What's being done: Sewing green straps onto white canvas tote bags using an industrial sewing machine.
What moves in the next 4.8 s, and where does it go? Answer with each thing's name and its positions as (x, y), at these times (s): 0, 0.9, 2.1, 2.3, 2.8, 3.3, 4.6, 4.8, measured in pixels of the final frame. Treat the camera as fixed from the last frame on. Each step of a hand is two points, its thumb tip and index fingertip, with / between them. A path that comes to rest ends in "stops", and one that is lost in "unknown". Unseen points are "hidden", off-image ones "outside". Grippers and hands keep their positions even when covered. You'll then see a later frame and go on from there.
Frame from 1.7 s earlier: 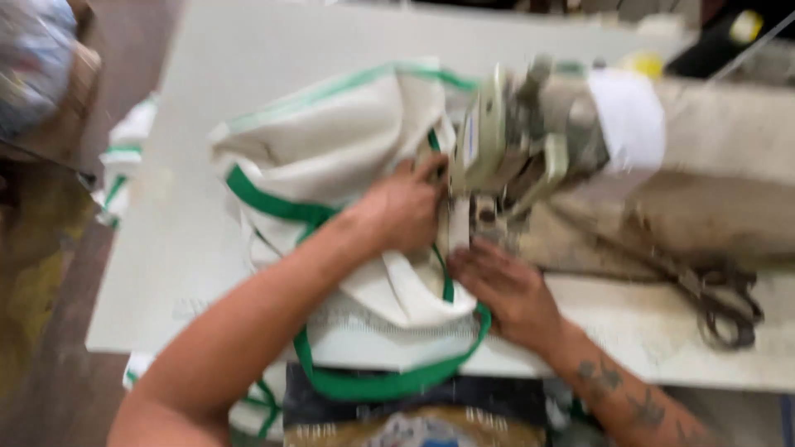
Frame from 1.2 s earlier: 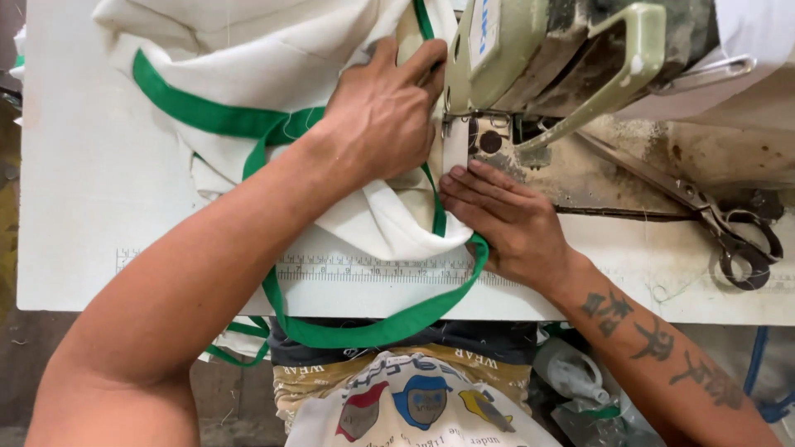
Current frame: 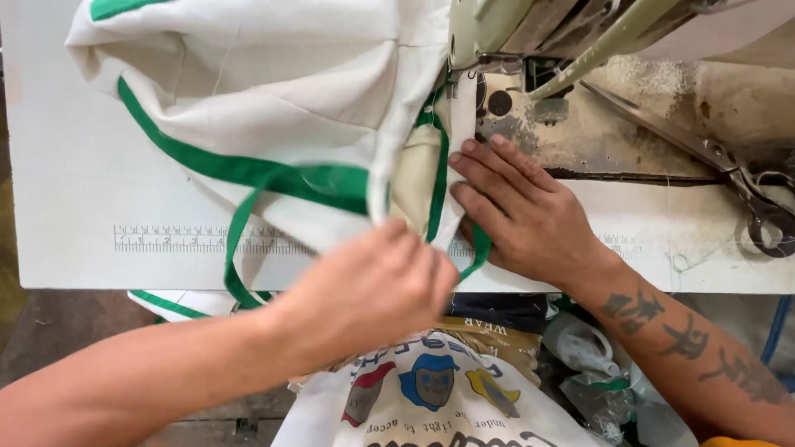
white canvas tote bag with green straps: (292, 106) (285, 104) (274, 115) (302, 74) (286, 77) (277, 78) (276, 71) (303, 38)
left hand: (411, 278)/(432, 260) (443, 190)/(453, 139) (441, 276)/(434, 279) (456, 184)/(468, 152) (452, 172)/(455, 147) (446, 176)/(452, 147) (441, 180)/(449, 134) (418, 295)/(400, 226)
right hand: (463, 216)/(451, 187) (469, 190)/(456, 163) (464, 181)/(454, 168) (502, 193)/(473, 165) (475, 128)/(473, 95) (474, 139)/(477, 87) (509, 126)/(484, 98) (473, 225)/(458, 168)

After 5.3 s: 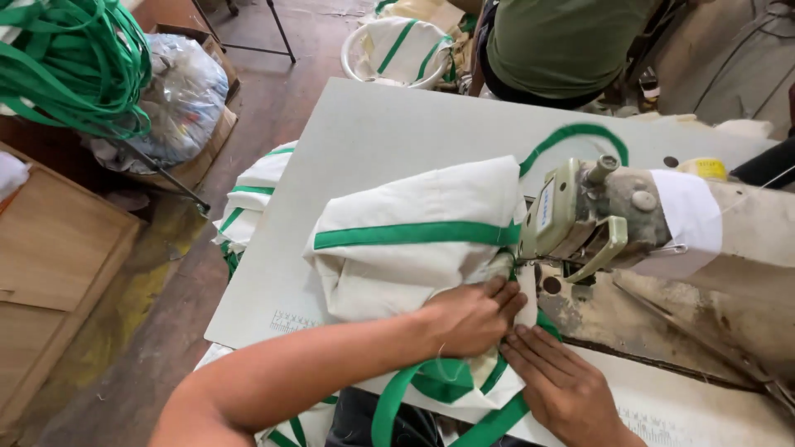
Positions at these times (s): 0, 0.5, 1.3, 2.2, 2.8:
white canvas tote bag with green straps: (416, 248) (405, 274) (395, 278) (386, 271) (384, 260)
left hand: (502, 322)/(507, 305) (490, 328)/(520, 297) (484, 343)/(517, 315) (484, 333)/(517, 308) (517, 319)/(515, 240)
right hand: (516, 377)/(502, 348) (519, 395)/(513, 352) (517, 332)/(520, 297) (526, 333)/(533, 286) (521, 335)/(524, 286)

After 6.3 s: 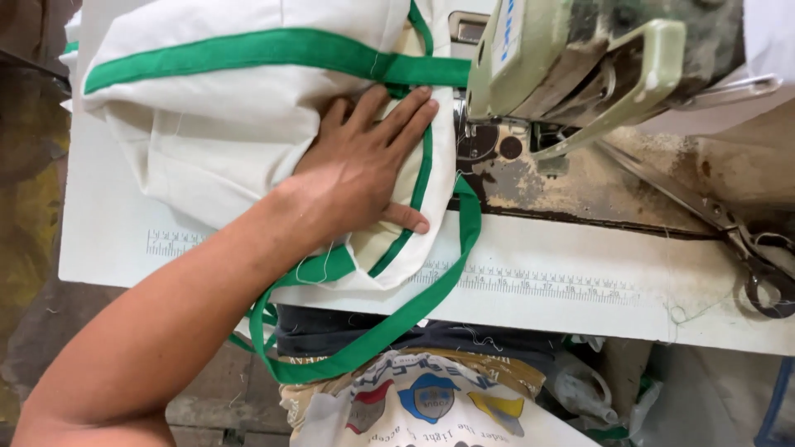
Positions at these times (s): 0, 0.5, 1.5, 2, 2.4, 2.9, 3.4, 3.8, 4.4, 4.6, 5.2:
white canvas tote bag with green straps: (267, 130) (223, 181) (196, 180) (208, 178) (224, 191) (252, 196) (224, 121) outside outside outside outside
large metal scissors: (718, 217) (718, 217) (528, 258) (534, 262) (528, 273) (572, 226) (665, 275) hidden hidden hidden hidden
left hand: (430, 231)/(434, 101) (395, 229)/(399, 136) (439, 164)/(433, 165) (385, 210)/(392, 185) (364, 192)/(356, 224) (372, 107)/(334, 2) outside unknown

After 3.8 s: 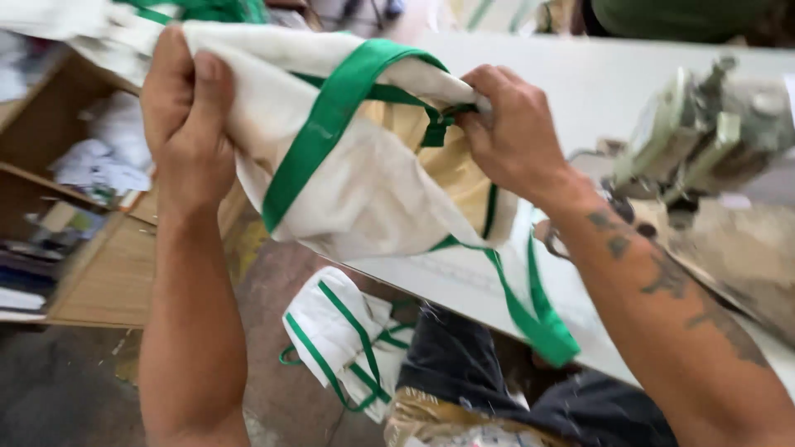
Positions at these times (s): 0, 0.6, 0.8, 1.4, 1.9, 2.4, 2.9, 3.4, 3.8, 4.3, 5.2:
white canvas tote bag with green straps: (360, 161) (383, 207) (330, 297) (351, 265) (356, 279) (344, 265) (338, 205) (394, 239) (383, 205) (392, 214) (375, 253)
left hand: (211, 49)/(219, 64) outside/(179, 57) (304, 50)/(240, 115) (338, 93)/(282, 144) (346, 113)/(306, 113) (276, 59)/(253, 85) outside outside outside outside unknown

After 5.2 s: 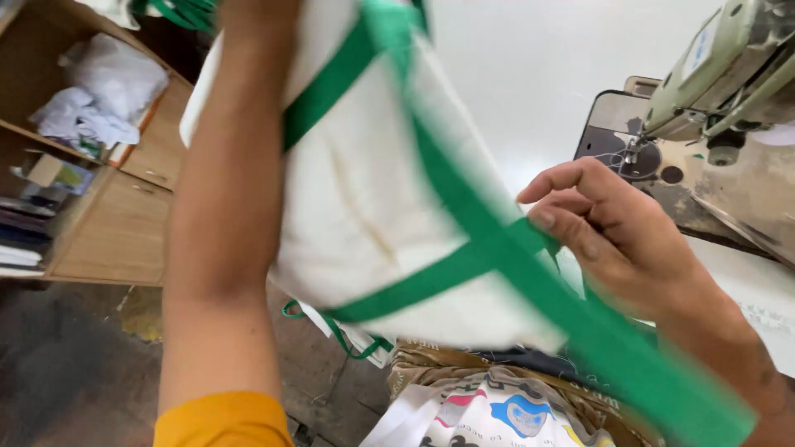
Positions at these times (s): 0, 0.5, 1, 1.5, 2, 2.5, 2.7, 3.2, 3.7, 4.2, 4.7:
white canvas tote bag with green straps: (385, 199) (442, 193) (435, 195) (459, 148) (432, 179) (422, 222) (411, 234) (414, 209) (404, 185) (409, 187) (425, 184)
right hand: (551, 223)/(533, 204) (488, 295)/(497, 225) (532, 314)/(567, 291) (592, 126)/(615, 139) (555, 176)/(578, 176) (444, 306)/(446, 287) (453, 198)/(451, 152) (508, 220)/(495, 165) (546, 214)/(579, 193) (628, 257)/(659, 230) (502, 286)/(513, 253)

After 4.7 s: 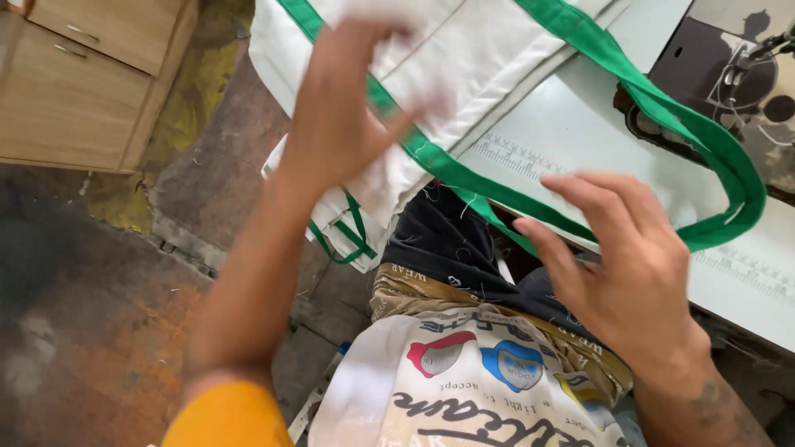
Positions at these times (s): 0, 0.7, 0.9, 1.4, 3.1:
white canvas tote bag with green straps: (429, 68) (447, 48) (443, 47) (441, 36) hidden
right hand: (516, 231)/(541, 190) (468, 203)/(466, 193) (463, 169)/(466, 152) (493, 157)/(529, 63) (340, 66)/outside

